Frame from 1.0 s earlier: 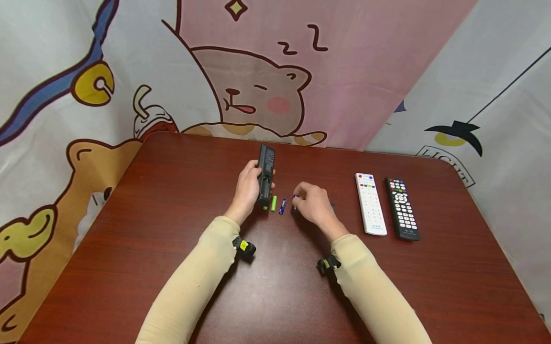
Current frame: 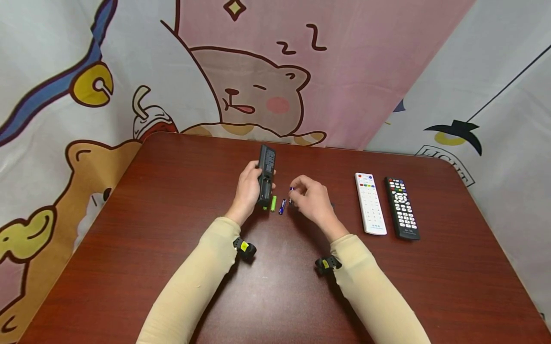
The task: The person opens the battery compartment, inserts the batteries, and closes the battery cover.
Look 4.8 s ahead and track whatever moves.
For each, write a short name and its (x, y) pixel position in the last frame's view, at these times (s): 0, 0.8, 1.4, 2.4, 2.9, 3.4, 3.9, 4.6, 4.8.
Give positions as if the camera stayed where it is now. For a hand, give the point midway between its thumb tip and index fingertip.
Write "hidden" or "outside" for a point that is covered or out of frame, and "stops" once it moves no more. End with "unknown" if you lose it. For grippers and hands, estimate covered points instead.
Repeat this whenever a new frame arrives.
blue battery: (291, 194) (284, 190) (278, 189) (271, 188) (269, 188) (268, 188) stops
right hand: (297, 190) (290, 186) (285, 184) (278, 182) (277, 181) (276, 180) (274, 181) stops

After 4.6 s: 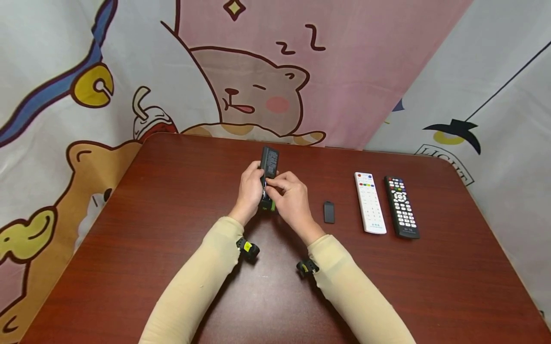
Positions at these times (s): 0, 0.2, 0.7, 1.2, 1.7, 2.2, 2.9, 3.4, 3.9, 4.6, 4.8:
right hand: (271, 183) (272, 183) (274, 181) (281, 182) (285, 187) (286, 192) (285, 201) stops

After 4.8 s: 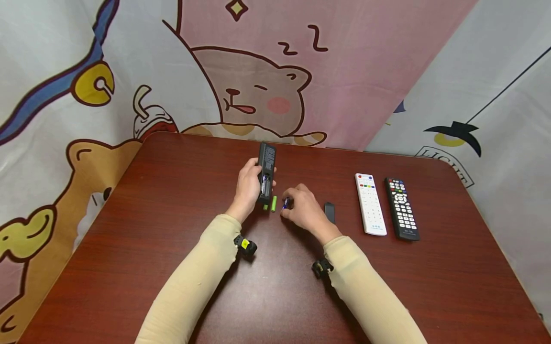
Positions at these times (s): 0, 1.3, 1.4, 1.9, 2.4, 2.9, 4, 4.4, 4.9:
blue battery: (286, 203) (286, 194) (285, 193) (283, 192) (281, 191) (277, 192) (272, 191) stops
right hand: (287, 205) (289, 194) (289, 194) (287, 192) (284, 192) (280, 193) (276, 195) (278, 193) (279, 192)

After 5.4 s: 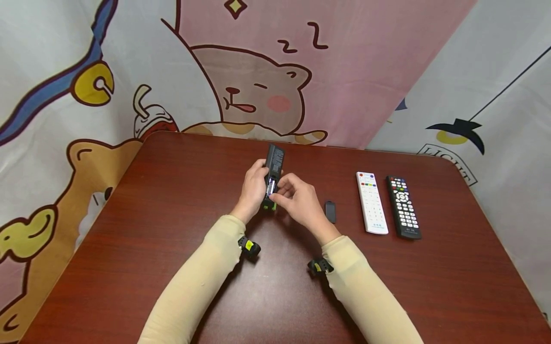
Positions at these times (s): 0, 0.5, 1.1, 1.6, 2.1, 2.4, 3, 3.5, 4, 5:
right hand: (281, 193) (281, 193) (284, 193) (294, 194) (304, 195) (311, 195) (325, 197) (333, 199) (333, 202) (329, 202)

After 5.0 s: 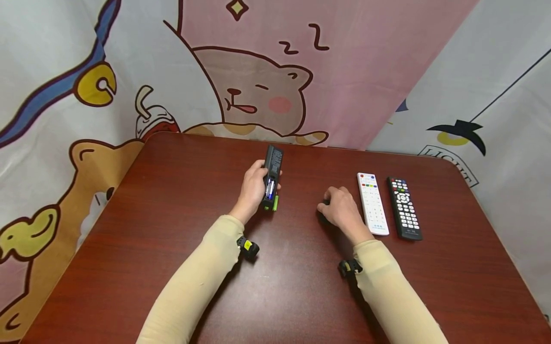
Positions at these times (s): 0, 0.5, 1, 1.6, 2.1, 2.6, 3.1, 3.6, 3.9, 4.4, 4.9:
black battery cover: hidden (320, 203) (314, 203) (307, 201) (300, 198) (294, 195) (288, 193) (280, 193) stops
right hand: (329, 203) (324, 199) (319, 196) (312, 191) (307, 189) (300, 186) (293, 184) (288, 183) stops

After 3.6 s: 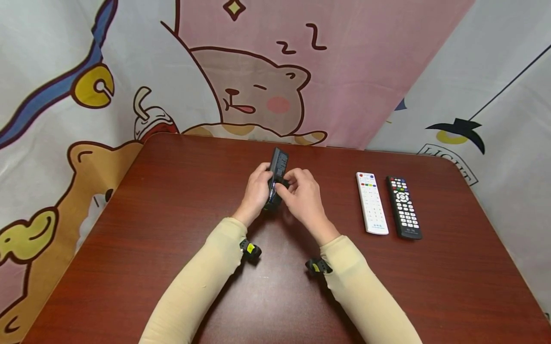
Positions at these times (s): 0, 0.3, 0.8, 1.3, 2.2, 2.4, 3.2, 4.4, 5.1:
black remote control: (276, 178) (277, 178) (277, 177) (275, 177) (275, 177) (275, 177) (265, 178) (244, 173) (233, 175)
black battery cover: (278, 193) (277, 193) (275, 193) (275, 192) (274, 192) (273, 193) (263, 192) hidden hidden
left hand: (281, 169) (282, 169) (283, 170) (281, 169) (281, 170) (281, 170) (270, 169) (248, 167) (238, 172)
right hand: (286, 183) (285, 182) (282, 183) (283, 184) (281, 185) (281, 185) (294, 185) (323, 185) (346, 186)

